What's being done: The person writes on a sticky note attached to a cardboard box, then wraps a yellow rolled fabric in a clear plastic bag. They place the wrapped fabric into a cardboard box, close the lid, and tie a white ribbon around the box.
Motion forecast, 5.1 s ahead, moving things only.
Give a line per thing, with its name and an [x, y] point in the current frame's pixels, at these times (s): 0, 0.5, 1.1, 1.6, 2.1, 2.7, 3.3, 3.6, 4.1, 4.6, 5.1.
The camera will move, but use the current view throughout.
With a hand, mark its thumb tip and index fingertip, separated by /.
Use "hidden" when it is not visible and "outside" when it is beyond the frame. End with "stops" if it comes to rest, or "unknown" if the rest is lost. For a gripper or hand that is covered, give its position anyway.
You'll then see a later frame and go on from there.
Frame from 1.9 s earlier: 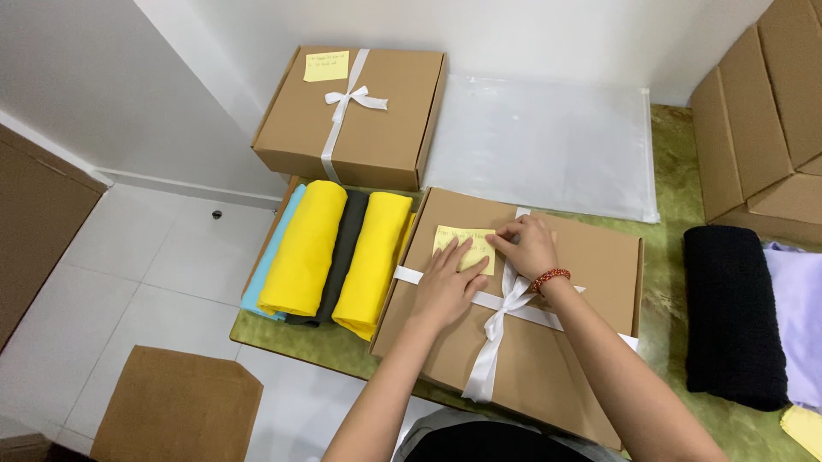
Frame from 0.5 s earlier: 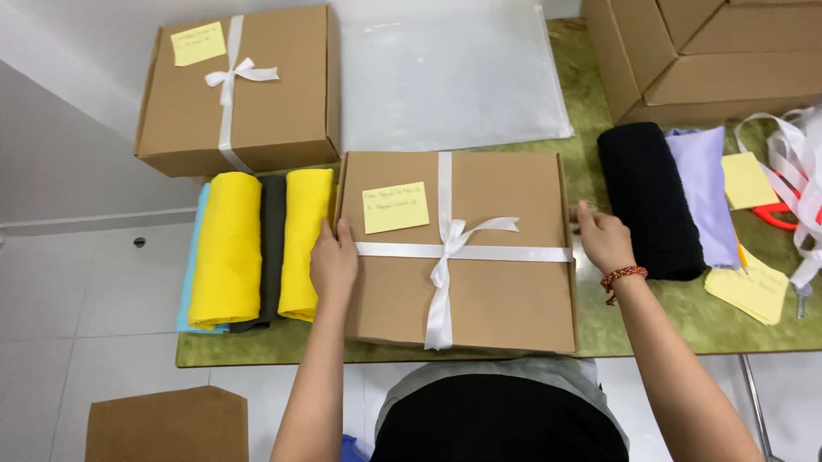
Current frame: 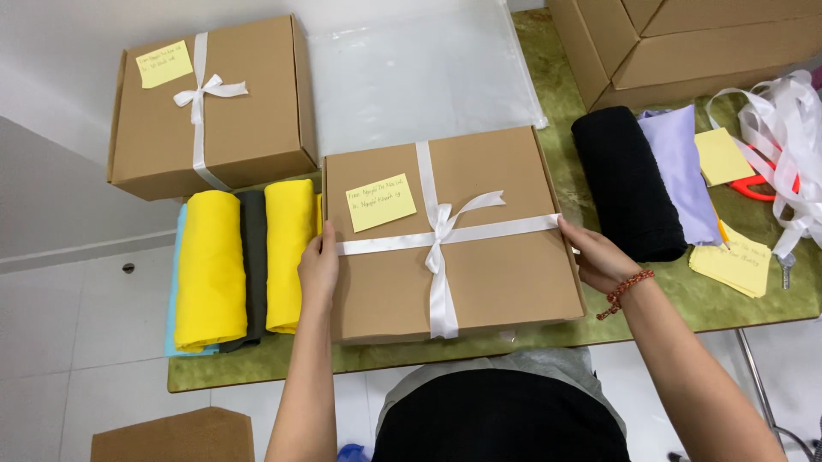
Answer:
cardboard box with crossed white ribbon: [447, 234] [440, 170] [187, 54] [196, 70] [181, 81] stops
left hand: [328, 219]/[327, 235] [255, 181]/[290, 169] [157, 199]/[153, 188] [242, 164]/[233, 158] [293, 159]/[277, 152] [396, 213]/[386, 189] [392, 205]/[390, 193] [392, 205]/[391, 194] [392, 207]/[391, 194] stops
right hand: [555, 216]/[554, 229] [576, 176]/[559, 164] [294, 30]/[299, 35] [267, 50]/[294, 47] [319, 55]/[347, 56] [532, 135]/[544, 123] [534, 122]/[542, 124] [540, 118]/[538, 114] [528, 124]/[536, 122] [534, 122]/[535, 106] [529, 128]/[536, 124]

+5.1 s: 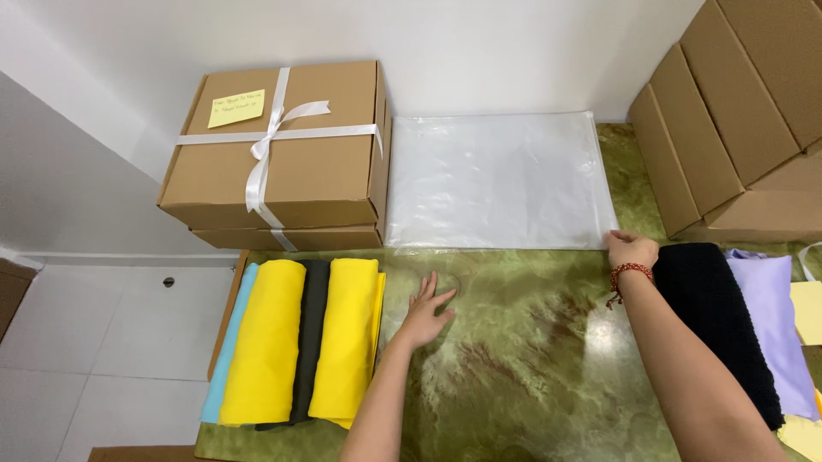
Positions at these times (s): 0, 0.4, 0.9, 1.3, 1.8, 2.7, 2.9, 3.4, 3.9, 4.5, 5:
clear plastic zip bag: [497, 181] [502, 188] [526, 257] [526, 278] [593, 288] [542, 274] [539, 278] [528, 267] [526, 261] [524, 268] [513, 275]
left hand: [455, 309]/[456, 290] [455, 313]/[454, 293] [515, 284]/[523, 285] [523, 287]/[522, 283] [561, 318]/[553, 316] [447, 332]/[443, 330] [435, 330]/[429, 328] [575, 364]/[581, 345] [591, 356]/[588, 357] [498, 341]/[498, 344] [413, 325]/[411, 330]
right hand: [603, 237]/[611, 235] [616, 226]/[610, 238] [584, 289]/[581, 293] [600, 284]/[573, 296] [694, 292]/[692, 276] [627, 332]/[612, 336] [631, 344]/[629, 348] [599, 350]/[592, 359] [597, 353]/[592, 362] [609, 356]/[606, 363] [609, 346]/[605, 351]

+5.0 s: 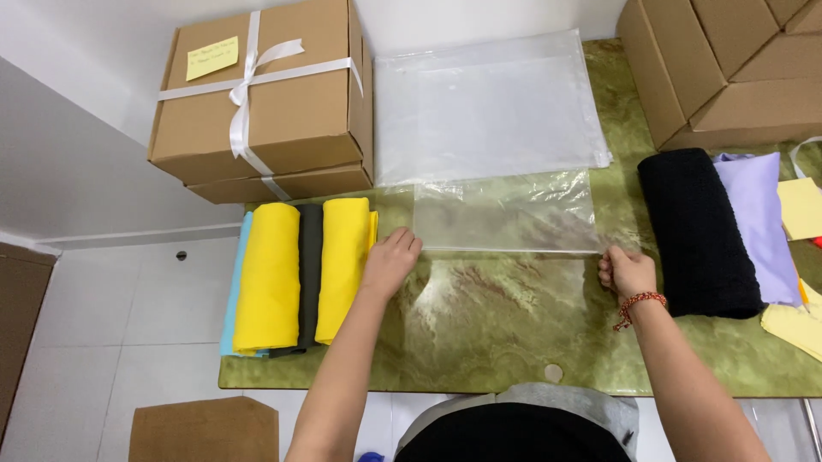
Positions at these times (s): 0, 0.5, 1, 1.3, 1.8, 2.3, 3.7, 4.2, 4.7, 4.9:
clear plastic zip bag: [503, 177] [505, 182] [508, 174] [516, 173] [517, 177] [523, 174] [517, 167] stops
yellow rolled fabric: [344, 267] [344, 267] [344, 267] [344, 267] [344, 267] [344, 267] [344, 267] [365, 267] [427, 284] [422, 286]
left hand: [414, 244]/[412, 249] [460, 278]/[453, 276] [466, 271]/[470, 275] [469, 278]/[472, 273] [485, 277]/[481, 275] [522, 229]/[520, 238] [472, 243]/[458, 239] [388, 272]/[355, 251] [435, 277]/[382, 269] [449, 273]/[426, 279]
right hand: [605, 251]/[602, 256] [598, 259]/[597, 259] [586, 266]/[584, 259] [573, 284]/[572, 262] [579, 278]/[586, 259] [512, 209]/[518, 173] [512, 248]/[509, 259] [461, 267]/[453, 261] [434, 271]/[444, 263] [434, 274]/[439, 270]

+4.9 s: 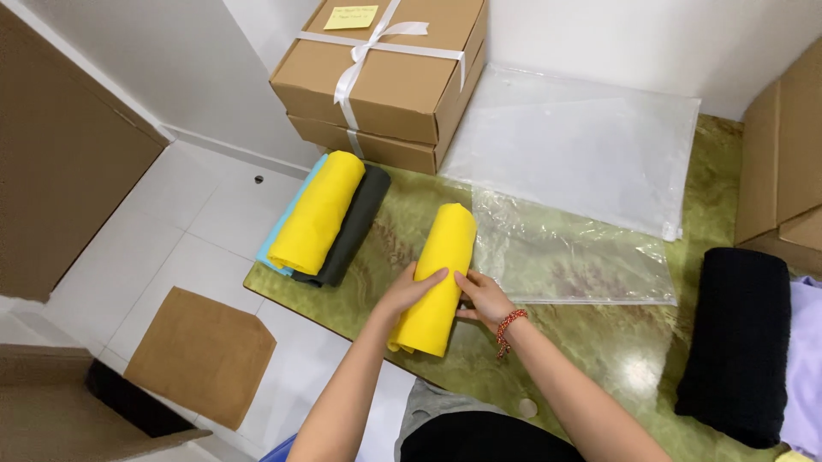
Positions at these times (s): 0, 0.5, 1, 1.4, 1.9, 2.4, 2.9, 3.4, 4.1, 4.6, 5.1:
clear plastic zip bag: [572, 208] [572, 208] [558, 208] [564, 207] [575, 199] [569, 207] [561, 225] [575, 232] [565, 235] [548, 231] [551, 236]
yellow rolled fabric: [435, 278] [558, 242] [649, 303] [624, 328] [589, 334] [594, 258] [571, 218] [563, 180] [542, 134] [545, 160] [545, 160]
left hand: [460, 271]/[440, 272] [574, 259]/[530, 225] [537, 306]/[538, 285] [518, 277]/[525, 278] [513, 265]/[543, 229] [508, 284]/[553, 265] [552, 323]/[562, 281] [510, 278]/[494, 252] [498, 277]/[486, 257] [484, 259]/[476, 264] [475, 275]/[472, 280]
right hand: [448, 269]/[456, 271] [578, 224]/[551, 234] [668, 286]/[637, 298] [625, 309]/[613, 315] [582, 318]/[582, 323] [609, 244]/[591, 249] [585, 218]/[558, 222] [561, 191]/[548, 189] [529, 170]/[535, 171] [549, 313]/[537, 301] [659, 273]/[674, 264]

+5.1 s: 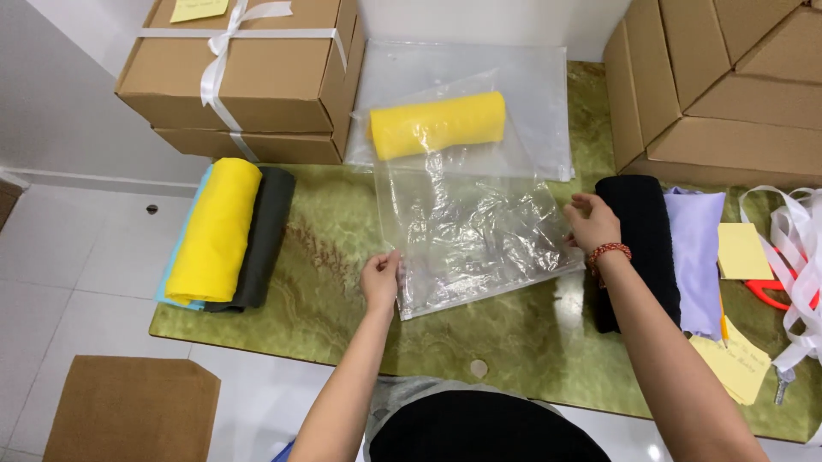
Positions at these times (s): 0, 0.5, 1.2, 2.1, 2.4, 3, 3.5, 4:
clear plastic zip bag: [465, 199] [452, 221] [460, 234] stops
yellow rolled fabric: [437, 124] [437, 124] [437, 124] [438, 127] [439, 129] [440, 132] [442, 136] [441, 141]
left hand: [400, 254]/[399, 259] [369, 272]/[355, 265] [425, 198]/[411, 169] [431, 131]/[416, 123] [428, 134]/[414, 118] [425, 132]/[411, 117] [446, 134]/[432, 113] [437, 203]/[434, 172]
right hand: [558, 210]/[569, 198] [536, 272]/[549, 271] [483, 185]/[489, 182] [457, 123]/[457, 111] [454, 128]/[458, 114] [469, 112]/[471, 95] [446, 125]/[445, 117] [427, 199]/[427, 171]

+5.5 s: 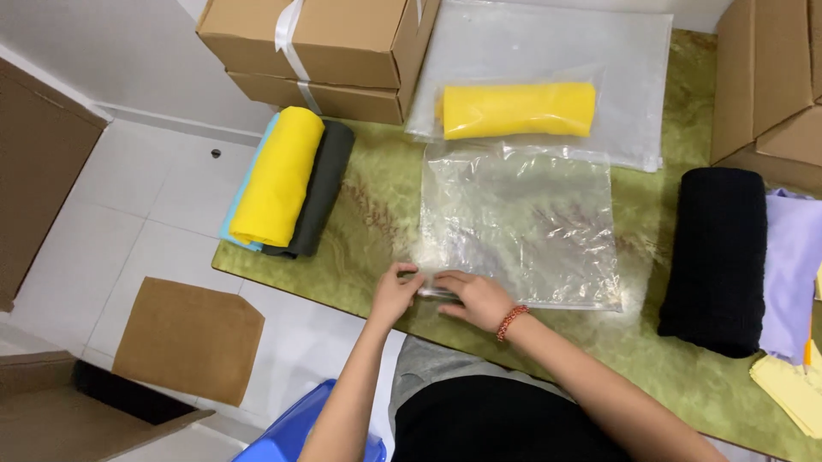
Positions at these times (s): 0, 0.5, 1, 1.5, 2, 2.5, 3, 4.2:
clear plastic zip bag: [519, 193] [519, 191] [516, 176] [516, 178] [512, 198] [521, 149] [526, 145] [520, 211]
yellow rolled fabric: [518, 110] [518, 110] [518, 110] [518, 110] [518, 110] [524, 95] [527, 118] [523, 183]
left hand: [423, 277]/[415, 270] [428, 259]/[426, 260] [415, 241]/[416, 244] [417, 234]/[420, 244] [431, 181]/[424, 189] [430, 95]/[440, 101] [434, 142]/[434, 151] [454, 143]/[443, 163]
right hand: [440, 310]/[434, 287] [435, 267]/[435, 263] [493, 261]/[500, 259] [614, 272]/[619, 276] [603, 182]/[604, 192] [635, 95]/[617, 113] [643, 185]/[630, 184] [603, 156]/[608, 172]

